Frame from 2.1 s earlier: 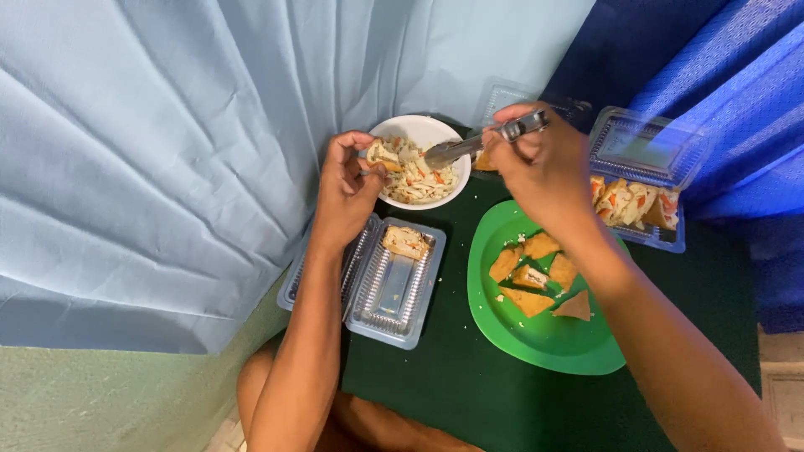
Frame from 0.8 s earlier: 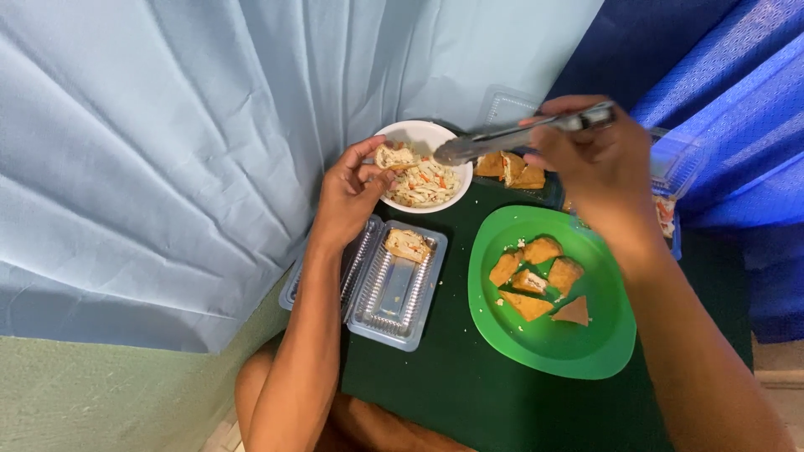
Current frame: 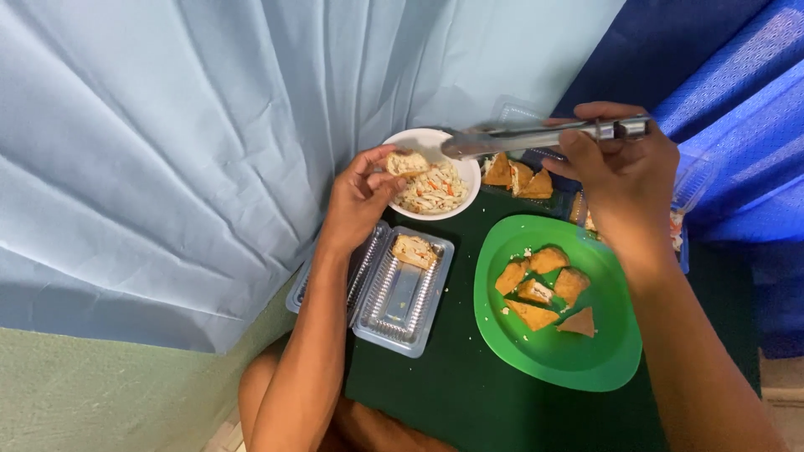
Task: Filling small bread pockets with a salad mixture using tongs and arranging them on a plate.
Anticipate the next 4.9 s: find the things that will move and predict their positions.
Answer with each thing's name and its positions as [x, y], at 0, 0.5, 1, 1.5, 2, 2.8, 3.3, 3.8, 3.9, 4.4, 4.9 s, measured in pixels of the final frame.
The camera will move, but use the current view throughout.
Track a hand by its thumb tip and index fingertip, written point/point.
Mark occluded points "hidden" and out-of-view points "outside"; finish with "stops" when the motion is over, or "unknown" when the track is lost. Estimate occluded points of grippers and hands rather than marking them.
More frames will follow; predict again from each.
metal tongs: [543, 137] [518, 164] [551, 133] [507, 144] [492, 163] [513, 159] [482, 162] [508, 156] [522, 157] [509, 164] [548, 148]
left hand: [400, 186]/[396, 150] [407, 181]/[395, 146] [402, 185]/[396, 147] [405, 184]/[397, 148] [402, 186]/[400, 150] [397, 175]/[385, 145] [393, 170]/[383, 141] [395, 170]/[382, 142] [395, 170]/[383, 142] [395, 170]/[384, 143] [396, 181]/[390, 147]
right hand: [567, 140]/[581, 113] [525, 162]/[534, 148] [567, 146]/[587, 109] [519, 167]/[535, 126] [501, 180]/[509, 143] [525, 159]/[542, 139] [477, 173]/[486, 154] [517, 161]/[529, 141] [529, 161]/[535, 142] [526, 161]/[533, 148] [598, 142]/[596, 130]

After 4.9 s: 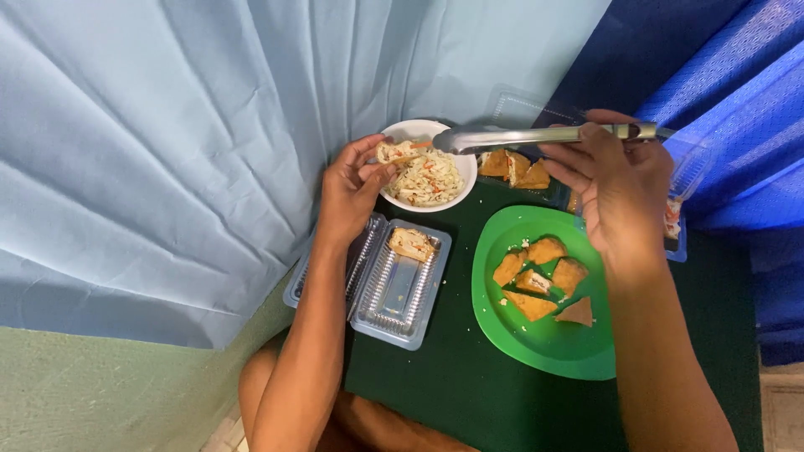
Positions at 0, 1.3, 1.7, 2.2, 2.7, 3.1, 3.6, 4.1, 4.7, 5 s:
metal tongs: [543, 136] [506, 137] [515, 159] [497, 167] [533, 140] [502, 152] [507, 145] [499, 147] [502, 148] [517, 144]
right hand: [594, 129]/[592, 116] [529, 134]/[540, 112] [534, 156]/[544, 139] [510, 165]/[519, 149] [565, 146]/[584, 118] [521, 163]/[536, 133] [522, 166]/[531, 123] [516, 163]/[531, 126] [510, 156]/[522, 131] [527, 150]/[538, 130]

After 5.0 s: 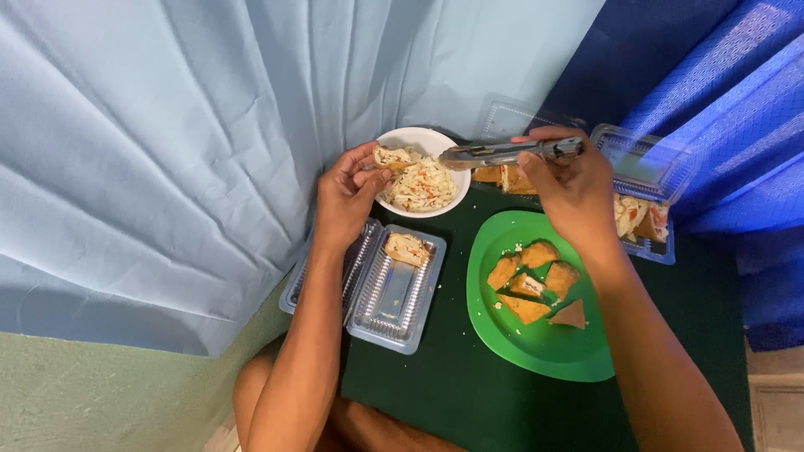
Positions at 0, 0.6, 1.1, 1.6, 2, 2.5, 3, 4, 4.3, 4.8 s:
metal tongs: [510, 152] [507, 164] [510, 159] [503, 159] [523, 143] [511, 139] [495, 146] [503, 142] [521, 129] [495, 144]
right hand: [520, 157]/[530, 138] [514, 175]/[522, 148] [522, 166]/[528, 142] [515, 167]/[525, 144] [558, 136]/[565, 121] [542, 134]/[555, 114] [517, 143]/[529, 119] [525, 138]/[537, 124] [559, 131]/[571, 110] [523, 146]/[537, 122]

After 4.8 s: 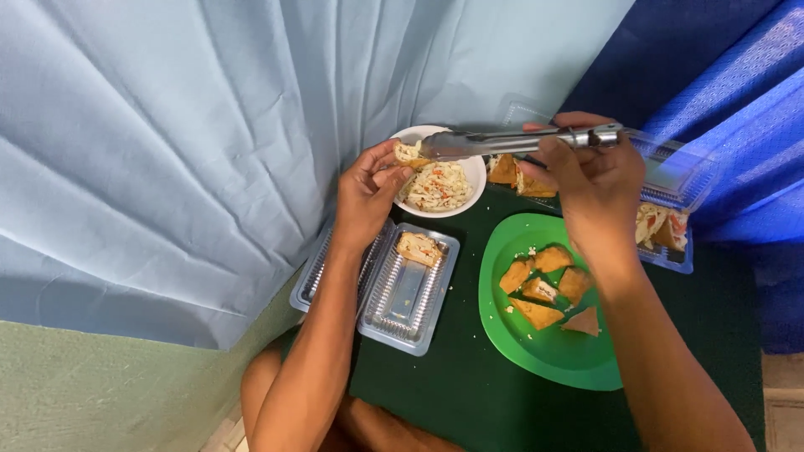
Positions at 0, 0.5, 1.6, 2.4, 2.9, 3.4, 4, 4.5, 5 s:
metal tongs: [518, 142] [530, 139] [518, 143] [511, 143] [521, 147] [530, 143] [521, 146] [477, 144] [493, 153]
left hand: [407, 176]/[400, 143] [407, 176]/[401, 145] [415, 183]/[410, 153] [413, 183]/[408, 152] [415, 185]/[410, 149] [416, 186]/[414, 152] [404, 156]/[386, 133] stops
right hand: [547, 145]/[562, 121] [560, 147]/[579, 115] [541, 150]/[562, 116] [533, 150]/[552, 117] [543, 153]/[557, 126] [556, 151]/[574, 116] [541, 144]/[561, 125] [483, 139]/[493, 124] [508, 141]/[515, 140]

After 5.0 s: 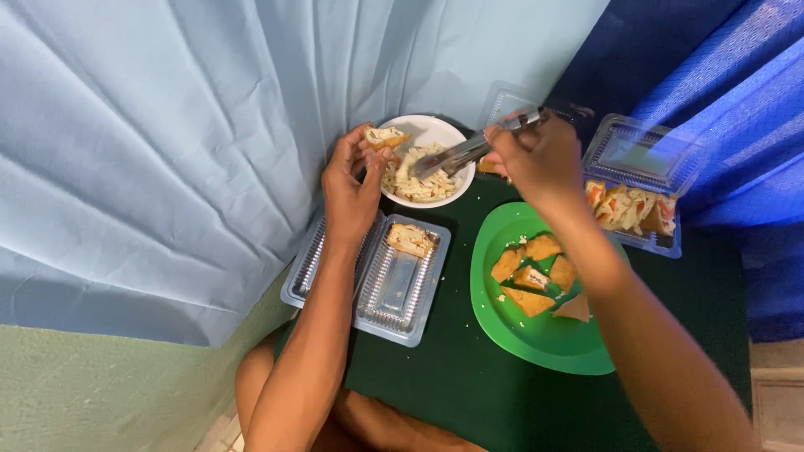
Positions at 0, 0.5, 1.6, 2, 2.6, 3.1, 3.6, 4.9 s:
metal tongs: [477, 144] [463, 145] [504, 180] [506, 180] [482, 181] [491, 178] [481, 180] [478, 176]
left hand: [391, 148]/[372, 125] [389, 149]/[372, 126] [388, 150]/[371, 122] [389, 152]/[372, 125] [388, 154]/[371, 127] [387, 153]/[370, 125] [387, 154]/[370, 125] [401, 167]/[382, 141]
right hand: [491, 131]/[499, 131] [464, 147]/[483, 130] [519, 182]/[545, 178] [522, 183]/[547, 178] [501, 189]/[526, 180] [510, 182]/[531, 176] [492, 186]/[517, 178] [518, 191]/[532, 187]

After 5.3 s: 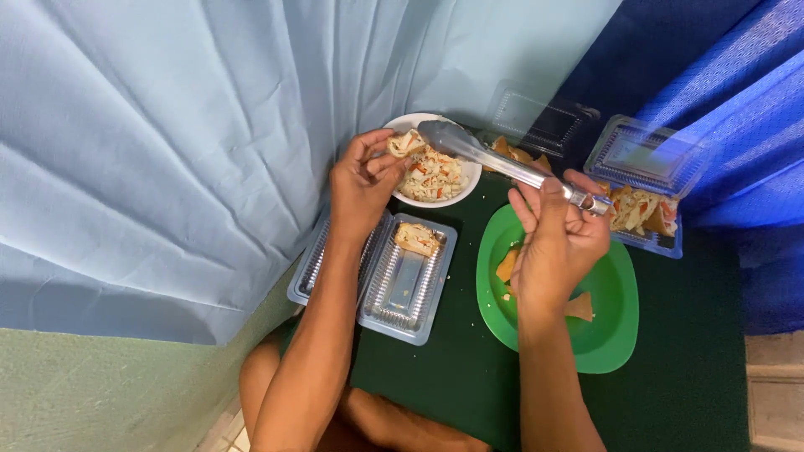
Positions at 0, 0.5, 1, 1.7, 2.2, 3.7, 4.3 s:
metal tongs: [510, 167] [504, 176] [514, 175] [513, 178] [526, 182] [486, 164] [519, 159]
fried bread pocket with filling: [404, 144] [410, 152] [410, 150] [407, 150] [416, 163] [394, 137] [406, 149]
left hand: [410, 164]/[390, 133] [414, 173]/[403, 138] [418, 169]/[400, 135] [413, 170]/[397, 137] [412, 181]/[409, 148] [396, 151]/[379, 129] [401, 165]/[392, 133]
right hand: [554, 182]/[573, 178] [535, 177]/[560, 176] [550, 181]/[577, 177] [547, 185]/[573, 182] [567, 187]/[592, 176] [505, 163]/[523, 155] [563, 166]/[590, 151]

